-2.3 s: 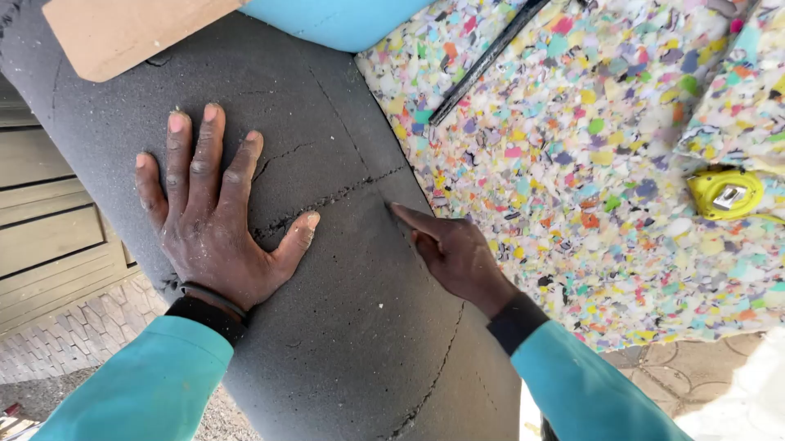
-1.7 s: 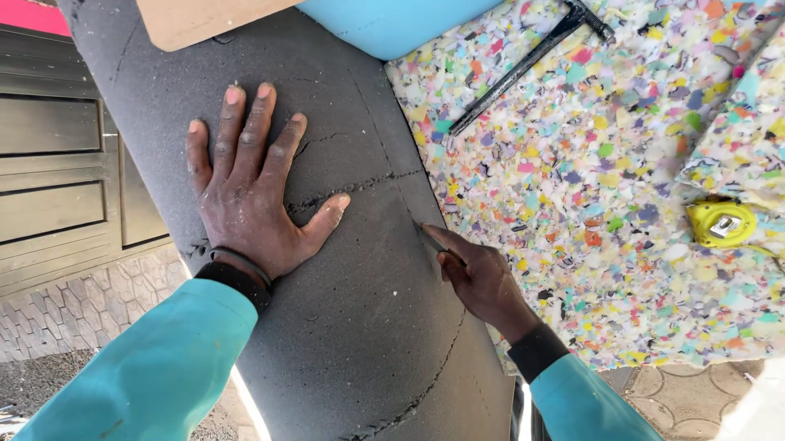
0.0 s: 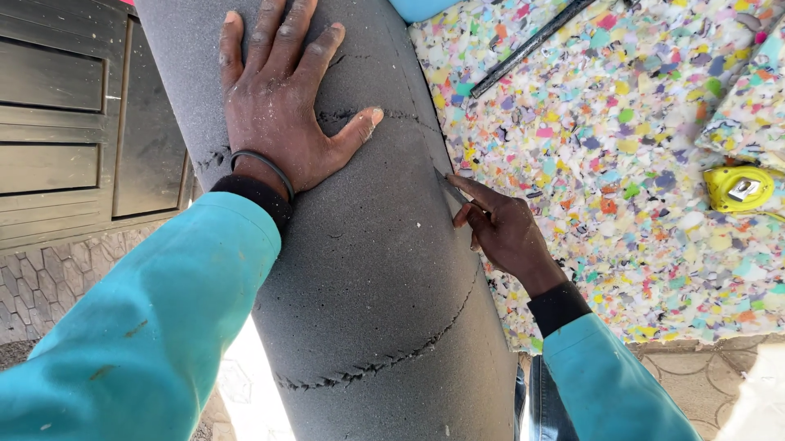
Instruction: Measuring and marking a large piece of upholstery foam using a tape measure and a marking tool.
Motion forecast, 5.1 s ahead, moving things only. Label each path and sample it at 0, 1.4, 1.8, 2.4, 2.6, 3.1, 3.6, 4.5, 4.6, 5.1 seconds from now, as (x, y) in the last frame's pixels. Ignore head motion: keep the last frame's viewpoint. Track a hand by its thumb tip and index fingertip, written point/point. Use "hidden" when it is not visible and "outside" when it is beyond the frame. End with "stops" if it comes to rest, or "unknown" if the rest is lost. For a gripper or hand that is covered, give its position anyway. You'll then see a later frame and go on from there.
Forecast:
long thin metal blade: (456, 192) (460, 193) (459, 192) (459, 194) (469, 190) (462, 204) (473, 230) (479, 267) (488, 275) (495, 306)
right hand: (480, 217)/(449, 178) (481, 216)/(455, 181) (483, 219)/(455, 182) (488, 219)/(456, 181) (503, 224)/(474, 188) (484, 224)/(461, 193) (495, 255)/(476, 225) (495, 283)/(476, 251) (511, 302)/(490, 270) (514, 329)/(495, 296)

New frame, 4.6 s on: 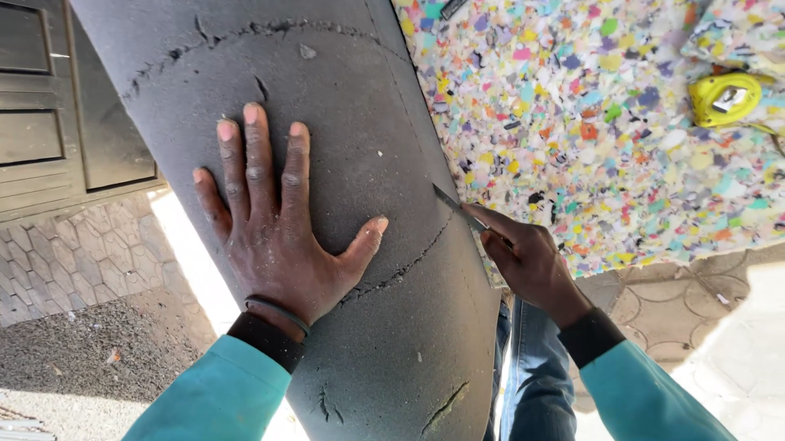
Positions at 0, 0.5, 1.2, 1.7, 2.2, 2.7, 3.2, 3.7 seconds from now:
long thin metal blade: (461, 211) (469, 241) (460, 266) (470, 283) (478, 306) (489, 336) (496, 358) (493, 374)
left hand: (386, 220)/(300, 129) (383, 219)/(297, 127) (381, 218)/(296, 128) (378, 216)/(293, 127) (371, 210)/(291, 122) (373, 246)/(305, 166) (445, 416)/(379, 351) (437, 402)/(379, 346)
right hand: (485, 236)/(463, 205) (487, 262)/(469, 231) (473, 278)/(456, 248) (479, 303)/(464, 270) (487, 323)/(473, 294) (496, 352)/(482, 323) (508, 377)/(493, 345) (505, 398)/(491, 360)

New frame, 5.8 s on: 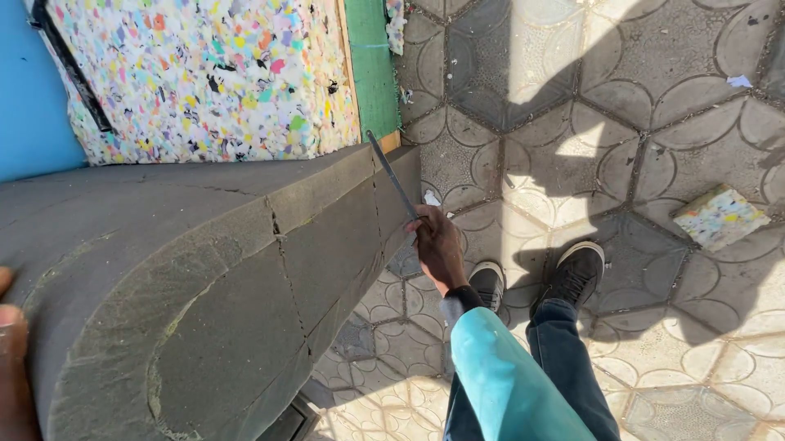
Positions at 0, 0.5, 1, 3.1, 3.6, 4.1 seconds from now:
long thin metal blade: (394, 179) (392, 219) (388, 289) hidden hidden hidden
right hand: (423, 224)/(410, 215) (403, 239)/(394, 235) (394, 305)/(392, 296) unknown

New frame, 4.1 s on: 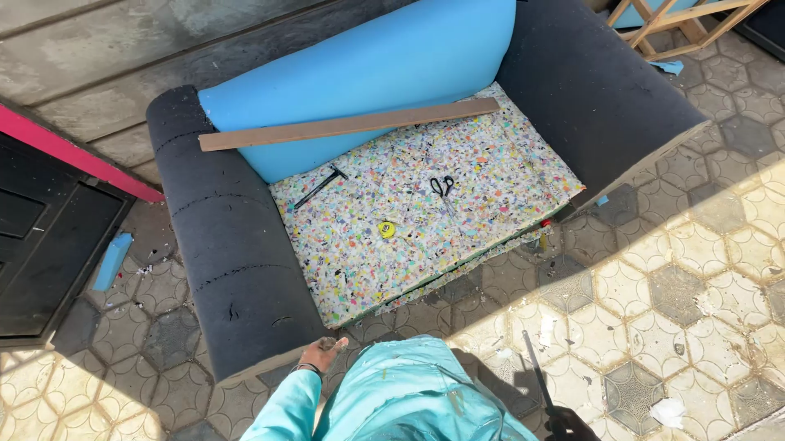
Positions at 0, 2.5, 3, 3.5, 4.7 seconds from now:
long thin metal blade: (537, 371) hidden hidden (685, 171) (734, 34)
yellow tape measure: (386, 229) (391, 226) (422, 232) (590, 168) outside
left hand: (354, 333)/(335, 337) (400, 242)/(378, 234) (429, 240)/(417, 243) (568, 178)/(569, 181) (764, 30)/(743, 33)

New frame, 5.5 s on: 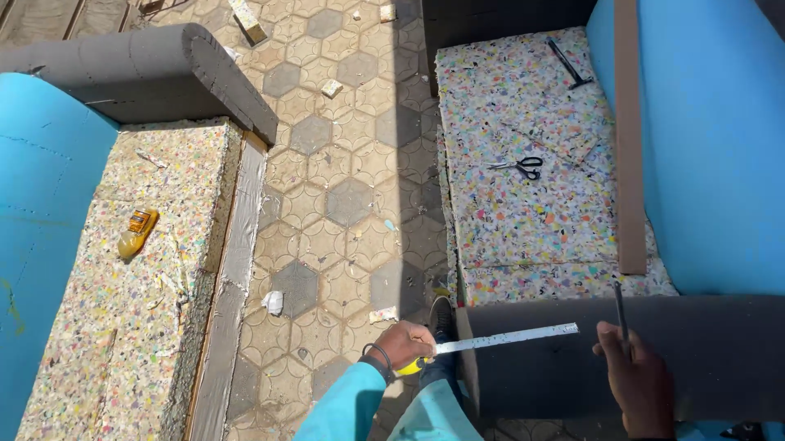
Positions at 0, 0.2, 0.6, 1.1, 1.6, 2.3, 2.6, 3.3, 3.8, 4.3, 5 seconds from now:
long thin metal blade: (622, 321) (634, 311) (592, 297) (589, 285) (586, 276) (567, 277) (544, 303) (513, 312) (509, 313) (545, 233) (572, 281)
yellow tape measure: (411, 364) (425, 335) (436, 320) (443, 329) (439, 338) (447, 338) (451, 336) (446, 340) (444, 340) (446, 341) (439, 343)
left hand: (433, 351)/(434, 351) (442, 325)/(438, 326) (466, 303)/(460, 311) (461, 313)/(459, 318) (451, 331)/(451, 334) (457, 333)/(451, 337) (461, 330)/(461, 329) (461, 332)/(458, 331) (456, 334)/(455, 332) stops
right hand: (609, 326)/(599, 335) (623, 343)/(618, 328) (600, 257)/(598, 251) (582, 258)/(574, 270) (553, 271)/(551, 271) (533, 275)/(533, 279) (536, 299)/(538, 294) (520, 315)/(523, 314) (520, 315)/(521, 313) (538, 248)/(537, 255) (547, 286)/(556, 305)

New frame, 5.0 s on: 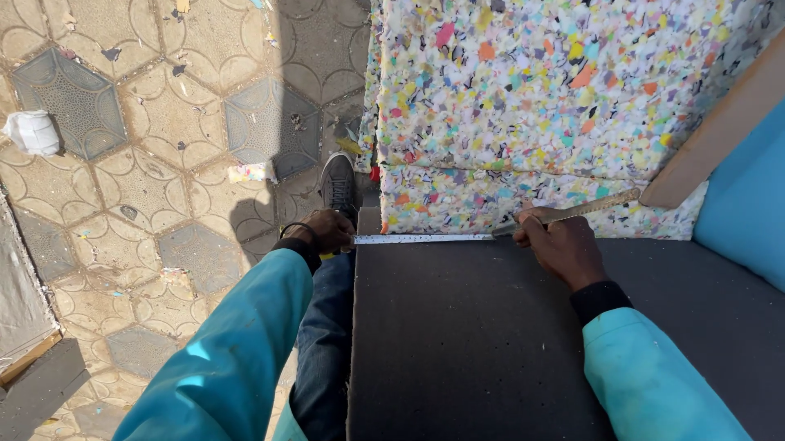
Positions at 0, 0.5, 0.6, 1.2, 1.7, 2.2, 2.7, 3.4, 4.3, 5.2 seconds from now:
long thin metal blade: (567, 213) (574, 209) (558, 203) (654, 279) (629, 293) (643, 264) (663, 252) (665, 331) (691, 386) (691, 392)
yellow tape measure: (329, 251) (330, 253) (331, 252) (311, 279) (320, 285) (312, 288) (309, 290) (305, 340) (303, 350) (299, 352)
left hand: (355, 244)/(355, 234) (357, 247)/(356, 238) (357, 246)/(356, 239) (339, 265)/(338, 272) (347, 281)/(343, 282) (348, 278)/(342, 280) (341, 278)/(340, 285) (340, 316)/(338, 326) (335, 333)/(326, 348) (330, 336)/(322, 350)
right hand: (521, 212)/(521, 240) (533, 211)/(525, 231) (520, 210)/(516, 233) (643, 263)/(626, 252) (616, 275)/(601, 260) (573, 253)/(557, 257) (581, 255)/(562, 265) (697, 317)/(657, 303) (651, 358)/(619, 340) (642, 362)/(607, 359)

